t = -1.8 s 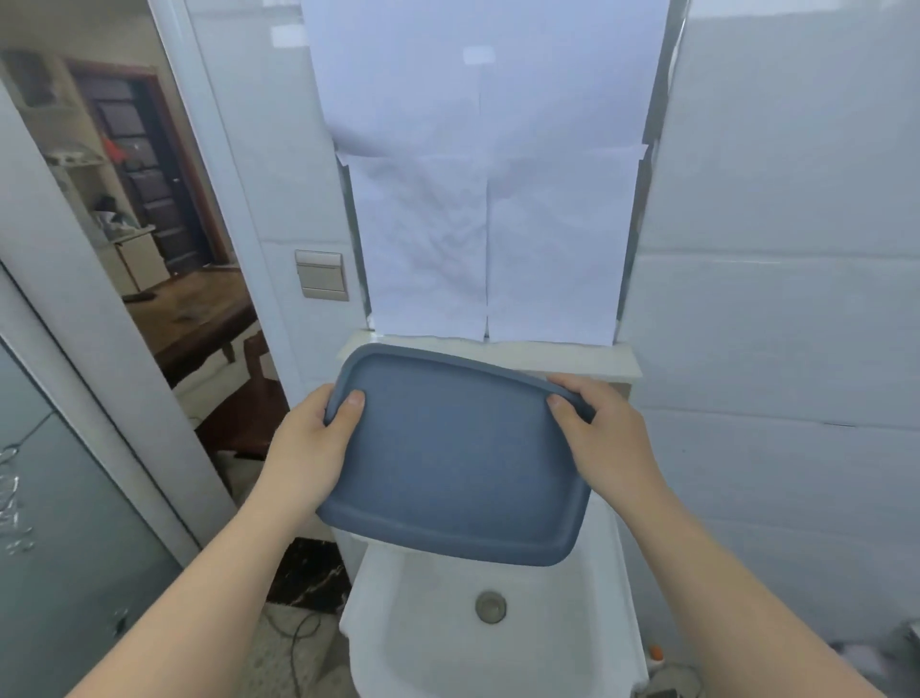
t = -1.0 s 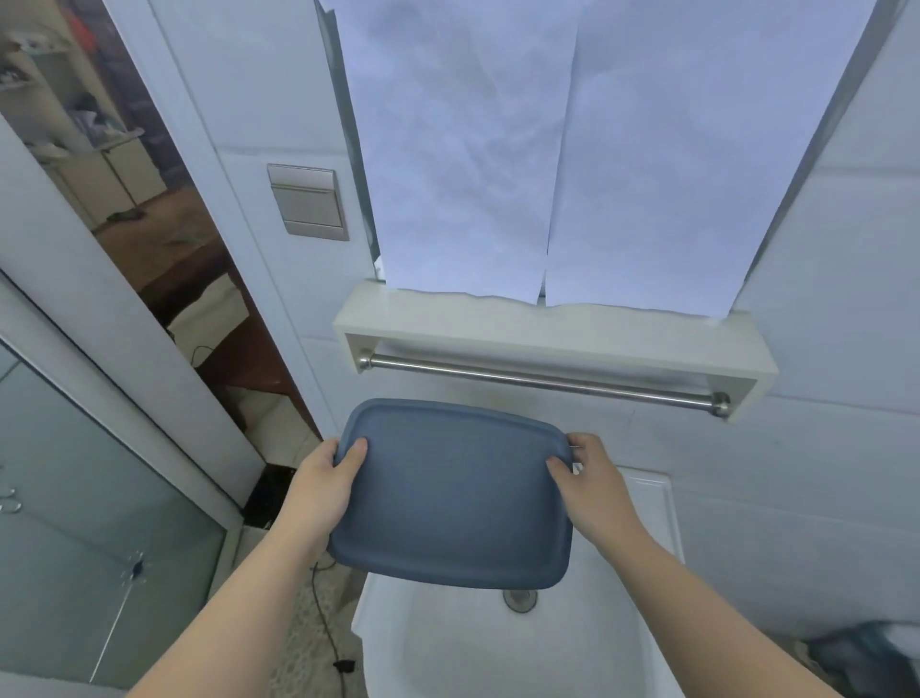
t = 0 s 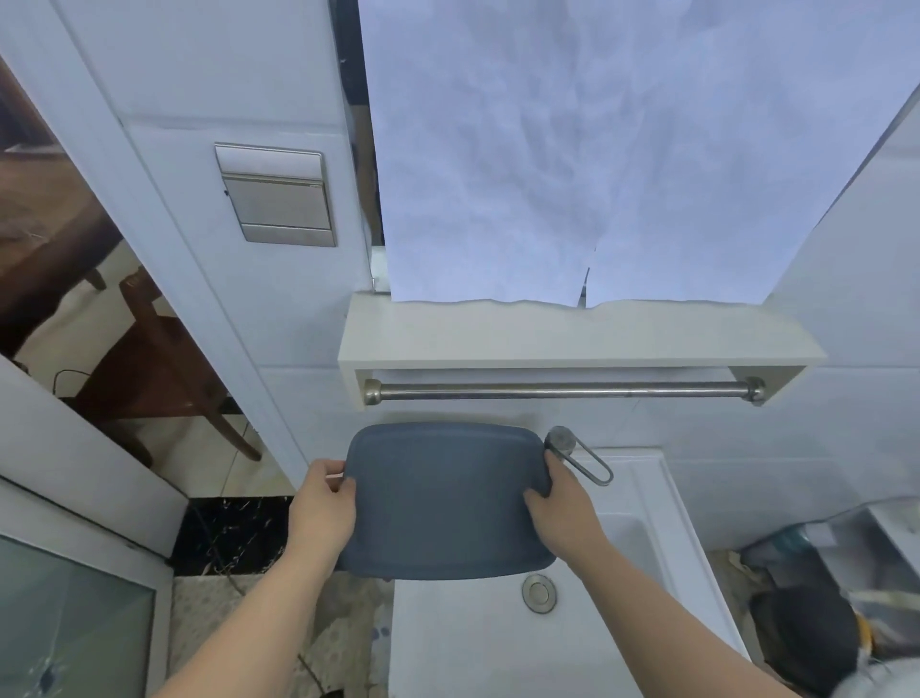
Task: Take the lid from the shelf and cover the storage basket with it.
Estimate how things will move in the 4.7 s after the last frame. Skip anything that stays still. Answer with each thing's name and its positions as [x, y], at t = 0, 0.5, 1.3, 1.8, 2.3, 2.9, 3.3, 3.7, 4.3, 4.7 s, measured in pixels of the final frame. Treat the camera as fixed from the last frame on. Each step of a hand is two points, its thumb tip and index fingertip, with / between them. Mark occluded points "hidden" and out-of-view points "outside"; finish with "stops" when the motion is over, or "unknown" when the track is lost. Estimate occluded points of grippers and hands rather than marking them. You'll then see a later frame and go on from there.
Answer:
blue-gray plastic lid: [444, 501] [443, 511] [442, 512] [439, 513] [439, 514] [438, 515] [440, 514] [441, 513] [441, 520] [442, 522]
left hand: [344, 475]/[351, 468] [334, 487]/[339, 472] [336, 482]/[338, 469] [335, 483]/[340, 472] [333, 488]/[339, 476] [333, 492]/[346, 458] [328, 487]/[354, 431] [335, 494]/[334, 458] [327, 565]/[339, 514] [331, 569]/[339, 517]
right hand: [533, 494]/[526, 456] [543, 499]/[534, 462] [545, 505]/[529, 468] [538, 504]/[530, 460] [540, 510]/[537, 471] [538, 513]/[535, 470] [518, 497]/[529, 451] [549, 505]/[526, 468] [550, 550]/[545, 521] [547, 554]/[539, 535]

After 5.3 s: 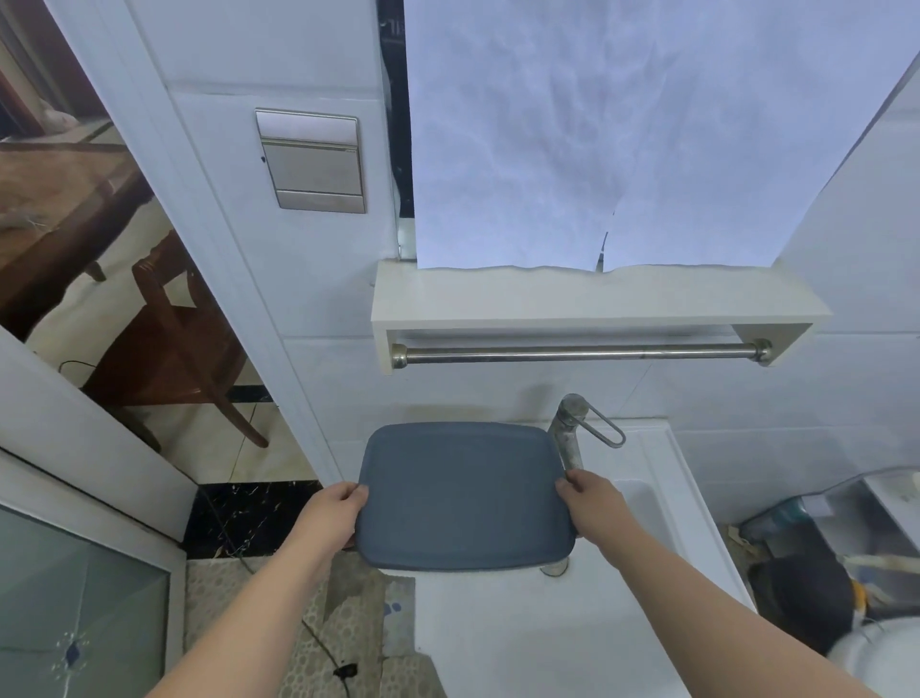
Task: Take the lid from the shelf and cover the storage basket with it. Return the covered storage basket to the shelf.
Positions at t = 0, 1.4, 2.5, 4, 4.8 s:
blue-gray plastic lid: [464, 495] outside hidden hidden hidden
white woven storage basket: [464, 570] outside hidden hidden hidden
left hand: [359, 485]/[375, 497] [704, 580]/[718, 588] unknown
right hand: [563, 481]/[553, 487] outside unknown

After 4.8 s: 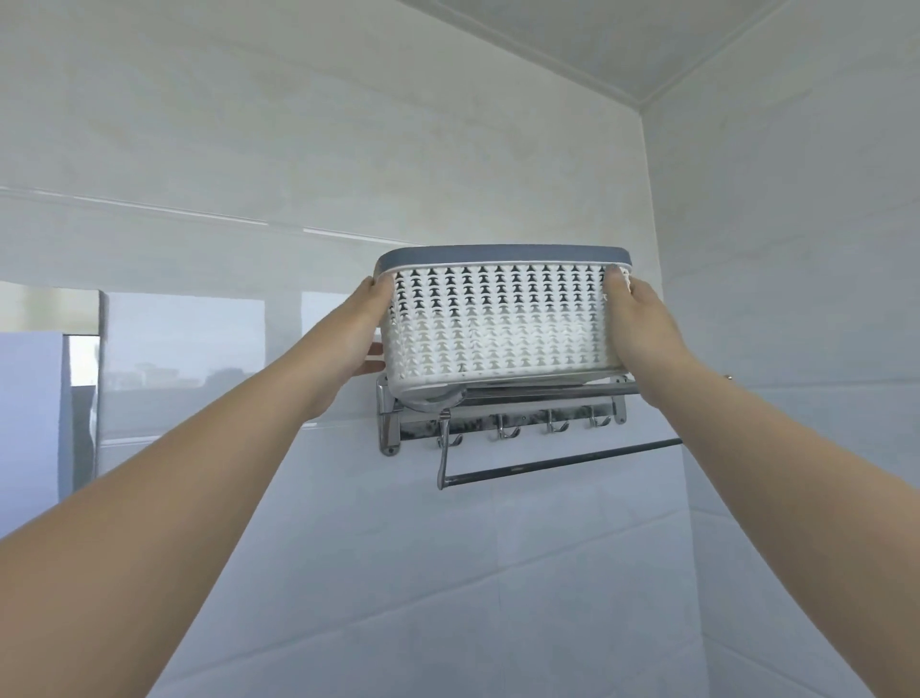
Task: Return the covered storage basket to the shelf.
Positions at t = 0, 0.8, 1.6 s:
blue-gray plastic lid: [503, 255] [493, 274] [506, 286]
left hand: [386, 270]/[414, 291] [439, 330]/[403, 321] [454, 364]/[412, 352]
right hand: [618, 264]/[602, 284] [565, 345]/[597, 334] [555, 378]/[604, 359]

